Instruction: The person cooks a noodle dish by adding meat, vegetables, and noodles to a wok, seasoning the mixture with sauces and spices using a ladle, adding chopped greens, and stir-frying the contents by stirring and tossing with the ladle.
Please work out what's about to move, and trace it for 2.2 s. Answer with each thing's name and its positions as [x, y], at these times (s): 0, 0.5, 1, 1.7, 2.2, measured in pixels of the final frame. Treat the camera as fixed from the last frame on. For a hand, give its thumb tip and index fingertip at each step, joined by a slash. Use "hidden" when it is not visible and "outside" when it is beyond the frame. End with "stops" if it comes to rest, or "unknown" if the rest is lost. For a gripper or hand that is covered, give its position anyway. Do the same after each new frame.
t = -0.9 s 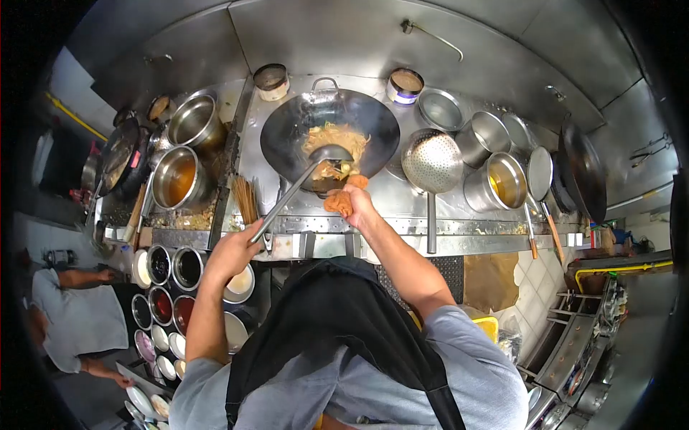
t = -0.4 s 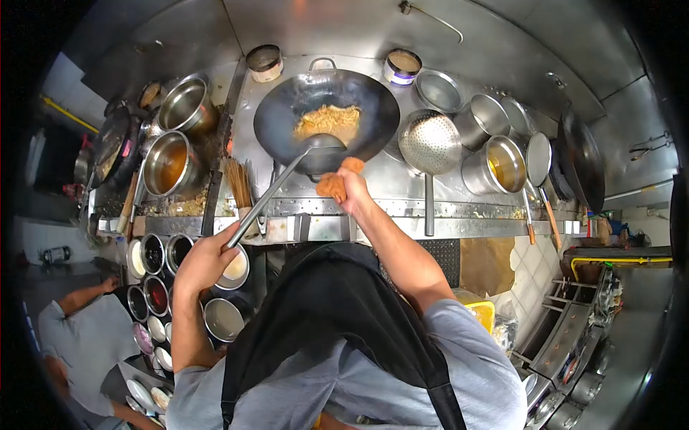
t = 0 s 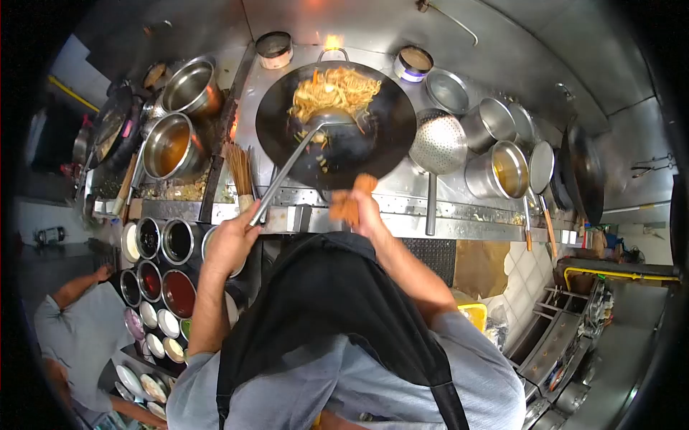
black wok: [335, 125] [336, 105] [335, 103] [334, 128] [337, 124]
long metal ladle: [298, 154] [295, 105] [305, 135] [289, 165] [294, 163]
orange cloth: [350, 201] [344, 165] [344, 163] [344, 209] [346, 199]
stir-fried noodles with vegetables: [334, 92] [333, 105] [318, 108] [329, 101] [331, 102]
left hand: [259, 231]/[258, 201] [276, 158]/[270, 138] [248, 180]/[262, 156] [246, 244]/[246, 215] [251, 239]/[251, 211]
right hand: [350, 196]/[337, 195] [345, 154]/[333, 157] [345, 155]/[333, 158] [342, 203]/[332, 200] [346, 190]/[336, 188]

